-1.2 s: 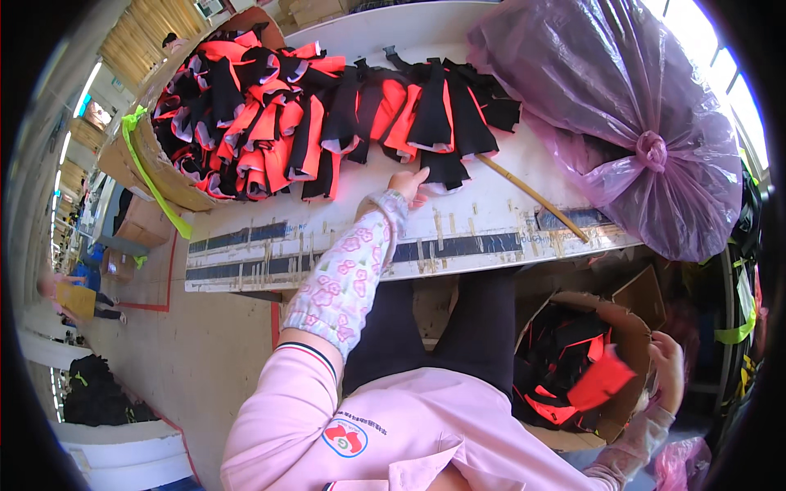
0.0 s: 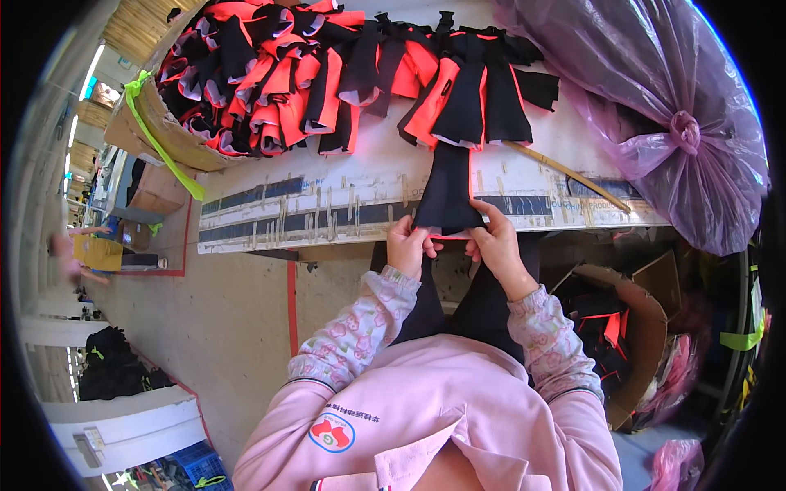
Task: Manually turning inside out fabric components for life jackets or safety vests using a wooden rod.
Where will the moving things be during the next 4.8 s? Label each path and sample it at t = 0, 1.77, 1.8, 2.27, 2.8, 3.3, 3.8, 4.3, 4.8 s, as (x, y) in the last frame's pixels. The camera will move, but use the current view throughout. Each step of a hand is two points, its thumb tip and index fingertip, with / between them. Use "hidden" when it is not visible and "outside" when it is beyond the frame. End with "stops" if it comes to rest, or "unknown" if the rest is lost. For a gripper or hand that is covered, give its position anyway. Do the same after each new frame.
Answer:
wooden rod: (570, 173) (570, 173) (570, 173) (570, 173) (557, 170) (546, 260) (492, 294) (466, 246) (484, 278)
black and orange fabric sleeve: (450, 190) (449, 190) (448, 190) (447, 196) (456, 199) (457, 196) (460, 195) (457, 191) (469, 197)
left hand: (430, 228)/(430, 225) (457, 230)/(466, 224) (456, 230)/(466, 224) (454, 238)/(464, 231) (465, 237)/(477, 234) (467, 233)/(481, 236) (468, 235)/(483, 239) (473, 239)/(480, 248) (472, 244)/(485, 248)
right hand: (476, 233)/(473, 206) (480, 231)/(472, 201) (480, 230)/(471, 201) (473, 242)/(468, 210) (602, 199)/(601, 190) (580, 316)/(582, 300) (520, 324)/(513, 338) (478, 244)/(471, 261) (497, 295)/(486, 309)

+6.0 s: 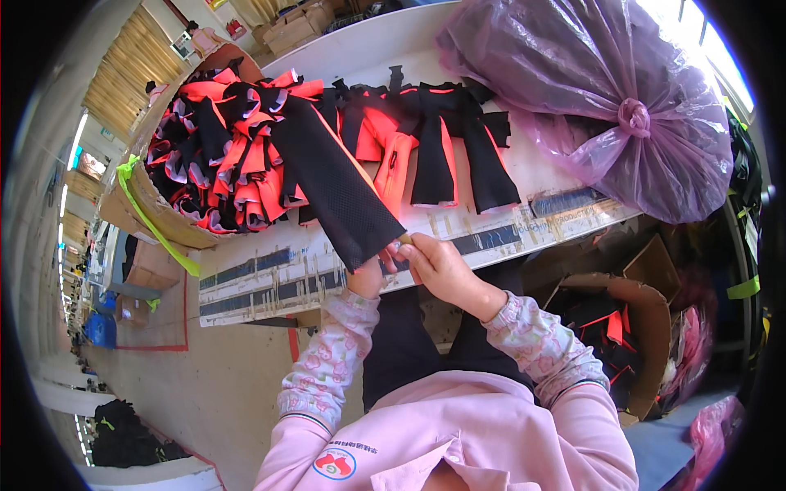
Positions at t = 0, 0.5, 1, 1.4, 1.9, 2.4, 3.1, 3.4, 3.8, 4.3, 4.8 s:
wooden rod: (404, 239) (447, 288) (553, 181) (544, 202) stops
black and orange fabric sleeve: (338, 184) (369, 241) (380, 242) (377, 247) (378, 251) (385, 240) (378, 241) (380, 233) (383, 236) (392, 240) (397, 250)
dark gray foam pad: hidden hidden hidden hidden hidden (479, 225) (461, 245) (423, 298) (407, 288) (402, 307) (407, 305)
left hand: (376, 233)/(391, 238) (390, 277)/(404, 281) (397, 280)/(414, 284) (396, 283)/(408, 292) (397, 290)/(409, 296) (403, 278)/(418, 283) (397, 272)/(413, 277) (404, 263)/(416, 263) (413, 276)/(423, 267) (406, 281)/(420, 270) (425, 296)/(428, 292)
right hand: (406, 246)/(407, 258) (490, 313)/(490, 320) (573, 210)/(576, 214) (566, 120)/(566, 119) (537, 129)/(537, 122) (532, 233)/(536, 224) (477, 236)/(472, 216) (467, 291)/(459, 283) (448, 283)/(429, 274) (421, 304)/(403, 283) (422, 302)/(421, 294)

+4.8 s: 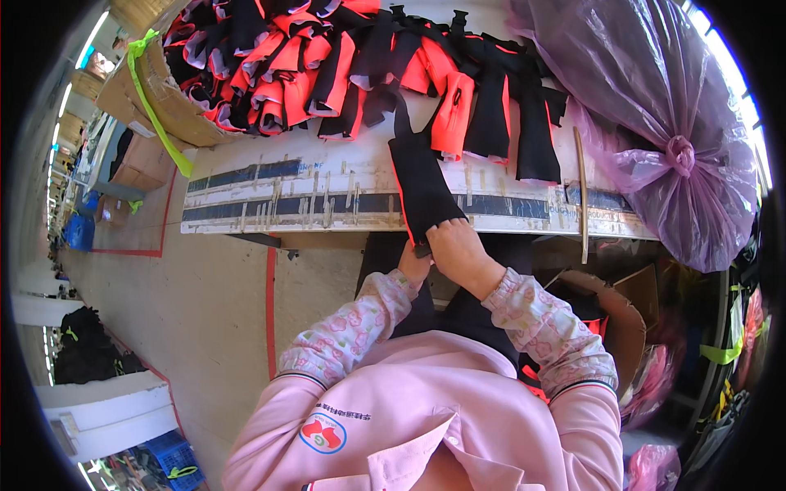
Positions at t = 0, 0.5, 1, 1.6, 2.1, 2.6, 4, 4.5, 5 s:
black and orange fabric sleeve: (424, 188) (414, 188) (427, 192) (416, 191) (419, 186) (409, 183) (405, 201) (421, 191) (444, 202)
left hand: (438, 244)/(443, 241) (438, 240)/(440, 235) (436, 246)/(437, 240) (433, 239)/(432, 228) (431, 236)/(435, 228) (428, 233)/(434, 235) (419, 243)/(423, 254) (431, 237)/(447, 248) (422, 180)/(430, 167)
right hand: (437, 250)/(439, 242) (411, 218)/(406, 201) (426, 226)/(423, 206) (420, 253)/(424, 251) (422, 241)/(418, 233) (427, 229)/(408, 210) (380, 176)/(393, 143) (454, 236)/(452, 222) (472, 257)/(467, 238)

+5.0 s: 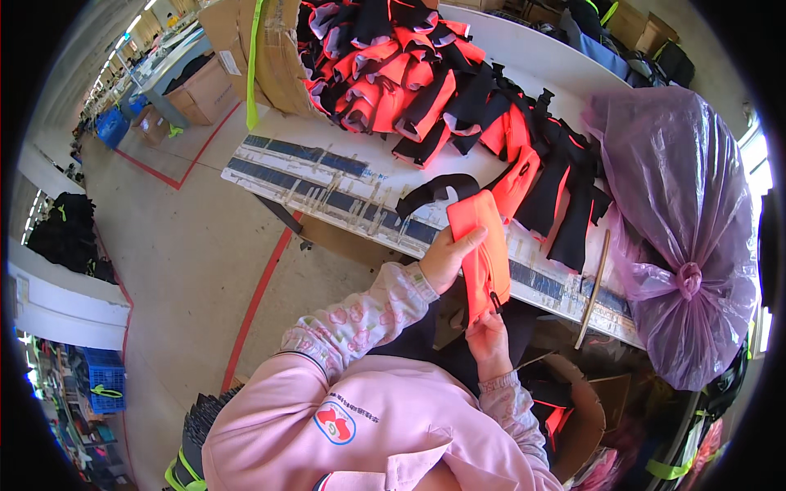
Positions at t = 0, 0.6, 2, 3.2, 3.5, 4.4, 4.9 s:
black and orange fabric sleeve: (480, 254) (479, 264) (545, 381) stops
black and orange fabric sleeve: (516, 182) (516, 182) (498, 232) (475, 235) stops
left hand: (481, 230)/(488, 220) (461, 221)/(483, 220) (484, 298)/(494, 293) (455, 275)/(464, 287) (458, 268)/(464, 281) (452, 274)/(460, 282) (462, 277)/(468, 278)
right hand: (487, 310)/(488, 292) (485, 311)/(490, 290) (497, 262)/(520, 243) (480, 291)/(482, 251) (486, 277)/(485, 250) (481, 278)/(480, 253) (483, 283)/(481, 257)

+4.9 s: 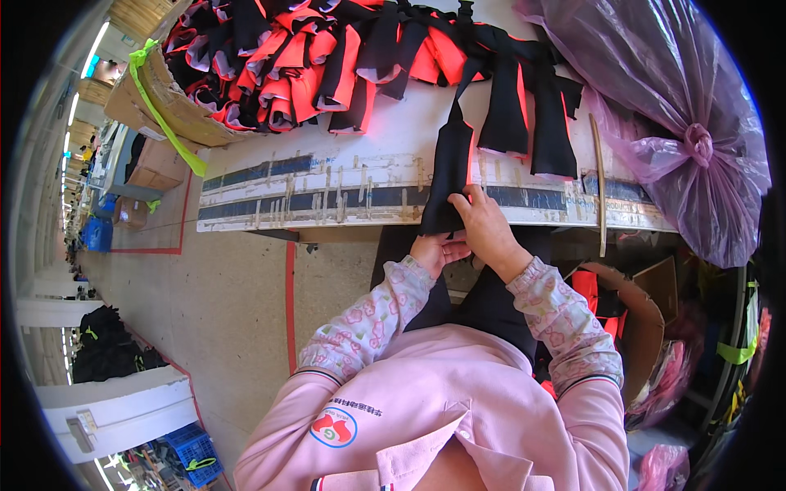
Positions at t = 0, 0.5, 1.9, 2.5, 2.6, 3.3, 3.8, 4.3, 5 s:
wooden rod: (602, 184) (602, 184) (601, 180) (512, 301) (509, 296) (478, 255) (474, 266) (475, 262) (468, 242)
black and orange fabric sleeve: (450, 174) (449, 176) (463, 183) (464, 186) (465, 187) (454, 190) (431, 191) (427, 189) (440, 185)
left hand: (450, 225)/(459, 222) (450, 221)/(463, 224) (461, 227)/(475, 223) (467, 226)/(478, 228) (468, 230)/(477, 231) (469, 240)/(475, 238) (456, 241)/(462, 241) (443, 230)/(455, 235) (456, 232)/(463, 228)
right hand: (472, 224)/(457, 198) (463, 223)/(457, 210) (601, 236)/(609, 225) (549, 360)/(547, 366) (541, 353)/(540, 360) (485, 266)/(479, 281) (488, 287)/(491, 300) (486, 291)/(485, 310) (473, 256)/(467, 274)

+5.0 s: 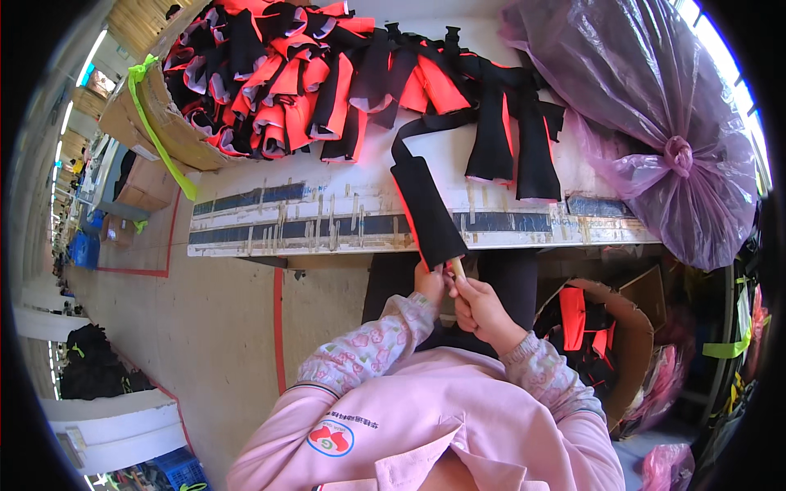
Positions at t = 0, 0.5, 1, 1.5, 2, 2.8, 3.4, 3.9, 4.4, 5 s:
wooden rod: (458, 268) (459, 278) (456, 267) (469, 285) (473, 295) (595, 181) (590, 200) stops
black and orange fabric sleeve: (427, 212) (426, 213) (428, 211) (426, 212) (426, 215) (427, 199) (422, 203) (416, 206) (436, 188) (447, 200)
dark gray foam pad: hidden hidden hidden hidden hidden hidden hidden (604, 139) (498, 272) (452, 253)
left hand: (444, 258)/(451, 253) (443, 254)/(454, 257) (440, 256)/(448, 263) (439, 255)/(450, 261) (438, 259)/(449, 264) (431, 239)/(441, 246) (426, 249)/(434, 255) (424, 250)/(433, 255) (443, 228)/(457, 231) (462, 249)/(469, 250)
right hand: (463, 281)/(457, 298) (471, 298)/(465, 314) (455, 275)/(453, 289) (477, 315)/(475, 329) (485, 325)/(489, 339) (602, 242)/(601, 245) (599, 130)/(597, 128) (629, 173)/(632, 169) (557, 301)/(548, 286) (482, 264)/(467, 239)

